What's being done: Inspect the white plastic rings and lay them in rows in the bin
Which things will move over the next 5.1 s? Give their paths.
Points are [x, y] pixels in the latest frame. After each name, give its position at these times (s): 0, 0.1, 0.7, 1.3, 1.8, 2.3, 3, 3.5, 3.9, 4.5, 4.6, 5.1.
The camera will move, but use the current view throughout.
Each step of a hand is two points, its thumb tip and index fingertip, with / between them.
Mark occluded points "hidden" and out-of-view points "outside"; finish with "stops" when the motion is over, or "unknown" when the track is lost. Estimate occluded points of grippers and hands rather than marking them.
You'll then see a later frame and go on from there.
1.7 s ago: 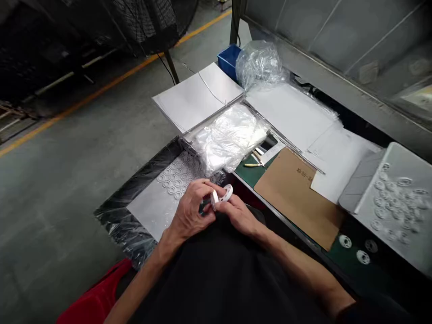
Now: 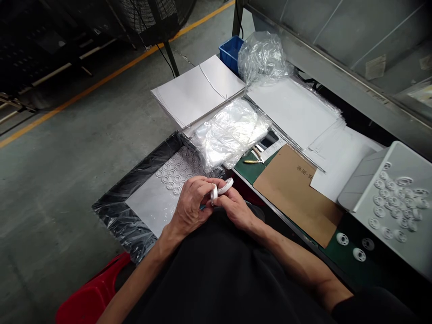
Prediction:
white plastic ring: [214, 194] [214, 195] [216, 194] [282, 193] [308, 213] [356, 250] hidden hidden hidden hidden hidden hidden
white plastic ring: [225, 186] [225, 186] [232, 185] [290, 206] [284, 195] [220, 191] [225, 193] [226, 197] [234, 211] [240, 222] [233, 219] [228, 219]
left hand: [208, 197]/[217, 190] [209, 198]/[217, 189] [212, 202]/[214, 188] [227, 197]/[228, 184] [228, 193]/[227, 179] [225, 198]/[226, 183] [230, 204]/[232, 181] [226, 206]/[227, 188] [228, 214]/[230, 199] unknown
right hand: [212, 203]/[201, 184] [213, 205]/[201, 183] [221, 200]/[207, 184] [278, 191]/[275, 192] [268, 184]/[265, 185] [220, 207]/[218, 207] [232, 191]/[228, 192] [229, 194]/[223, 196] [234, 216]/[232, 213] [237, 228]/[239, 227] [235, 226]/[235, 224] [229, 213]/[221, 220]

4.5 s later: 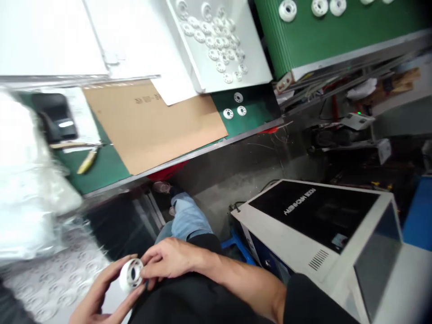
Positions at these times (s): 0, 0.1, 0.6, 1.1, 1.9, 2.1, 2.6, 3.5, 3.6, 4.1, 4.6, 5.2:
white plastic ring: [132, 274] [127, 280] outside outside outside outside outside outside outside outside hidden hidden
right hand: [136, 286]/[137, 279] [133, 287]/[129, 287] outside unknown

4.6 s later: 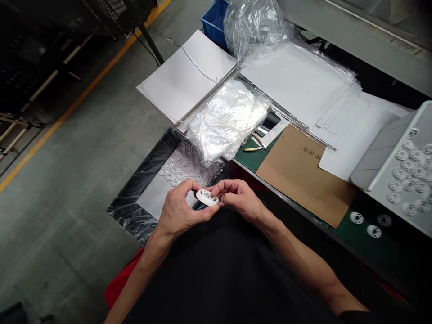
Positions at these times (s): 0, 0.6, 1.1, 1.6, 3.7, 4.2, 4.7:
white plastic ring: hidden hidden hidden [191, 262] [191, 248] hidden hidden
white plastic ring: [207, 197] [215, 199] [227, 216] [312, 274] hidden hidden [291, 287]
left hand: [214, 203]/[205, 196] [219, 209]/[213, 193] [224, 222]/[225, 208] [231, 251]/[228, 246] [192, 244]/[192, 245] unknown
right hand: [221, 203]/[213, 198] [223, 201]/[218, 196] [229, 226]/[227, 217] [306, 264]/[307, 268] unknown

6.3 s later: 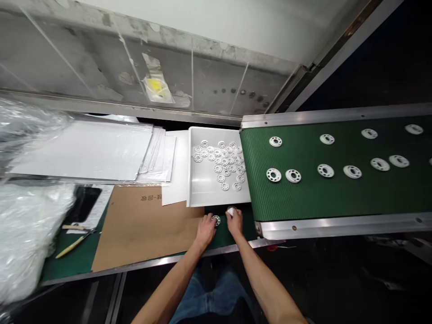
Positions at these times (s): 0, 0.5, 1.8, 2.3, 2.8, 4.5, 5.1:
white plastic ring: [216, 220] [249, 238] hidden hidden hidden hidden hidden
white plastic ring: [231, 212] [272, 240] hidden hidden hidden hidden hidden
stack of white plastic rings: hidden hidden hidden hidden hidden [241, 181] [228, 170]
left hand: [221, 226]/[219, 219] [262, 242]/[256, 242] unknown
right hand: [230, 212]/[232, 209] [263, 237]/[255, 235] unknown

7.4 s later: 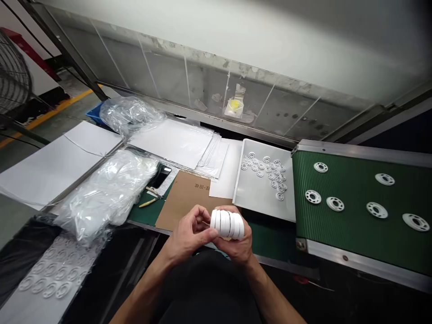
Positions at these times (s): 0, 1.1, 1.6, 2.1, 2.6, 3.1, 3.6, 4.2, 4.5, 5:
stack of white plastic rings: [227, 224] [222, 237] [222, 228] [228, 231] [232, 238] [245, 239] [241, 231] [242, 243] [237, 249] [243, 249]
white plastic ring: [213, 221] [210, 229] [211, 223] [216, 227] [219, 233] [215, 231] [216, 232] [215, 232] [211, 233] [215, 237]
left hand: [219, 231]/[209, 222] [231, 247]/[224, 210] [234, 248]/[223, 202] [233, 248]/[223, 202] [222, 248]/[224, 219] [220, 243]/[218, 220] [214, 235]/[215, 225] [217, 246]/[214, 225] [217, 229]/[216, 238] [209, 218]/[217, 230]
right hand: [209, 238]/[218, 214] [217, 247]/[225, 218] [214, 241]/[225, 214] [210, 245]/[223, 217] [213, 249]/[226, 222] [221, 246]/[232, 227] [221, 236]/[228, 219] [220, 242]/[231, 228] [216, 246]/[233, 229] [220, 247]/[235, 231]

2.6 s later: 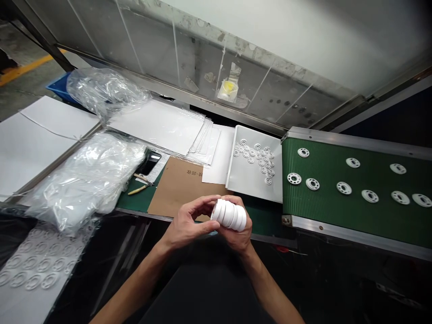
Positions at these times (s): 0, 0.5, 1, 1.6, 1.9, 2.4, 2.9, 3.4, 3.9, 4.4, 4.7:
stack of white plastic rings: [229, 215] [242, 215] [237, 209] [239, 218] [235, 223] [241, 223] [238, 209] [232, 214] [234, 213] [236, 210] [239, 209]
left hand: [221, 224]/[221, 199] [219, 220]/[216, 200] [212, 214]/[214, 203] [216, 223]/[213, 204] [216, 207]/[214, 216] [208, 198]/[215, 209] [224, 228]/[227, 198] [225, 231]/[220, 203] [224, 225]/[216, 203] [221, 218]/[216, 207] [223, 226]/[221, 210]
right hand: [212, 226]/[223, 202] [220, 222]/[229, 206] [219, 214]/[225, 199] [219, 219]/[230, 205] [215, 223]/[232, 206] [219, 223]/[234, 208] [231, 209]/[226, 203] [223, 216]/[220, 210] [225, 215]/[221, 209] [229, 211]/[224, 205] [228, 213]/[227, 208]

